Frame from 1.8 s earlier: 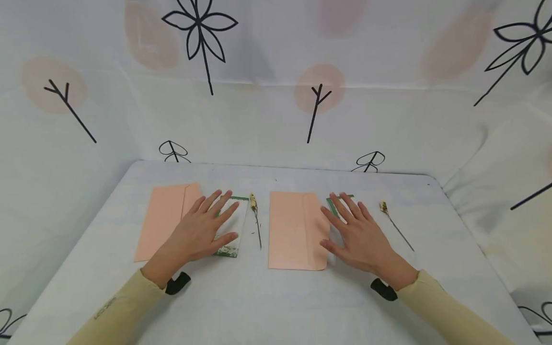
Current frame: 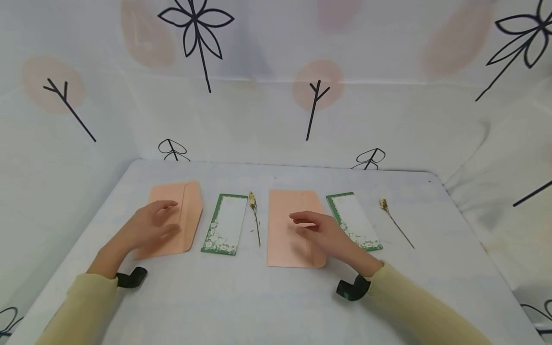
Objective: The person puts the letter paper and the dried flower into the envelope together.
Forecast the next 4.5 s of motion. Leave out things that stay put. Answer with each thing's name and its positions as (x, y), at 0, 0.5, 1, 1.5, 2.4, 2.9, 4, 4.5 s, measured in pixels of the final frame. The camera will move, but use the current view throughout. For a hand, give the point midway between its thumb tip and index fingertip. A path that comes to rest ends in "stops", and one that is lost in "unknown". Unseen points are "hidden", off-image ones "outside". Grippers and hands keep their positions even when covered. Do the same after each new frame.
left hand: (184, 215) (191, 222) (193, 223) (194, 224) (195, 224) (194, 225) (188, 221) (190, 216)
right hand: (301, 224) (279, 221) (252, 218) (229, 217) (200, 213) (193, 220) (195, 229) unknown

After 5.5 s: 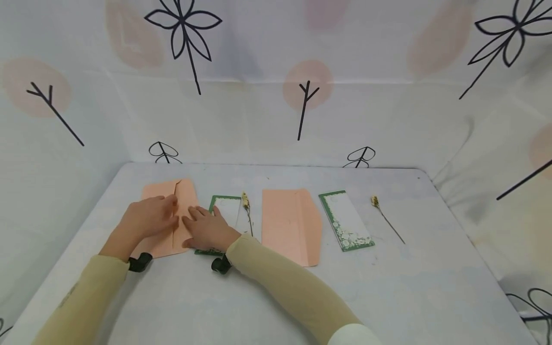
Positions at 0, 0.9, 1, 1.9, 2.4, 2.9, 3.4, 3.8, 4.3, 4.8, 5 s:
green-bordered letter paper: (224, 217) (224, 217) (224, 217) (224, 217) (224, 217) (211, 226) (213, 226) (216, 235) (221, 234) stops

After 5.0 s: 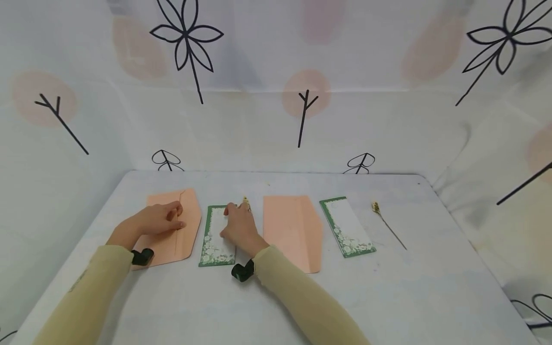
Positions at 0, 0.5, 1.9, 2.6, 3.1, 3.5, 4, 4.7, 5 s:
green-bordered letter paper: (219, 235) (221, 235) (219, 233) (220, 235) (226, 230) (222, 220) (211, 210) (199, 217) (196, 218)
right hand: (229, 224) (228, 225) (225, 220) (234, 219) (239, 215) (236, 208) (228, 203) (216, 210) (212, 210)

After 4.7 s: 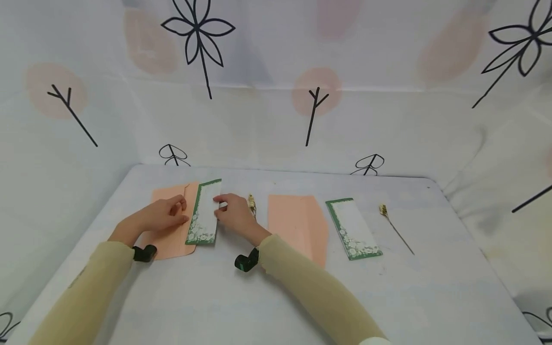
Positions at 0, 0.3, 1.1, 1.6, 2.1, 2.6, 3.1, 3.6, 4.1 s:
green-bordered letter paper: (204, 213) (200, 213) (196, 215) (196, 216) (194, 217) (192, 217) (192, 218) stops
right hand: (221, 206) (217, 206) (210, 208) (211, 208) (210, 209) (208, 210) (208, 213) (206, 216) (201, 216)

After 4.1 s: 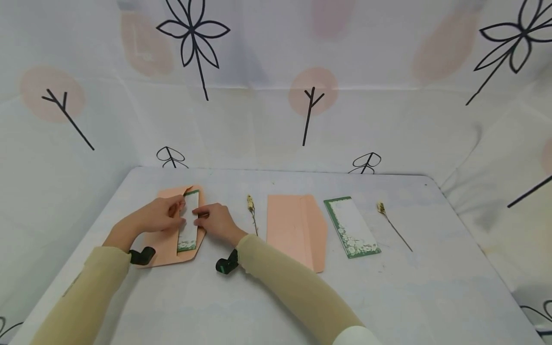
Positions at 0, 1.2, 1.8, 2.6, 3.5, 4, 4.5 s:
left hand: (189, 218) (191, 219) (192, 219) (193, 220) (198, 222) stops
right hand: (200, 218) (197, 221) (196, 222) (201, 221) (233, 207) (257, 215) (257, 222)

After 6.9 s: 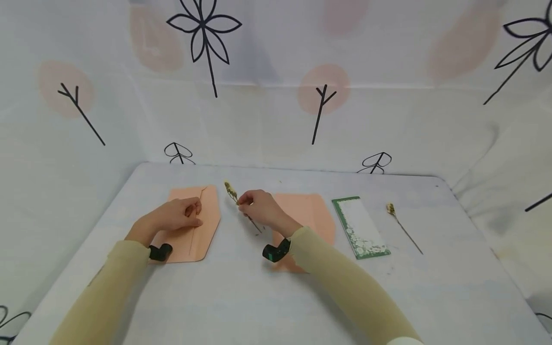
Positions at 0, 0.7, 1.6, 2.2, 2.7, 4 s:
dried yellow flower: (239, 204) (224, 205) (202, 212) (202, 214) (202, 215) (192, 219)
right hand: (245, 207) (228, 209) (207, 213) (208, 215) (207, 216) (197, 217)

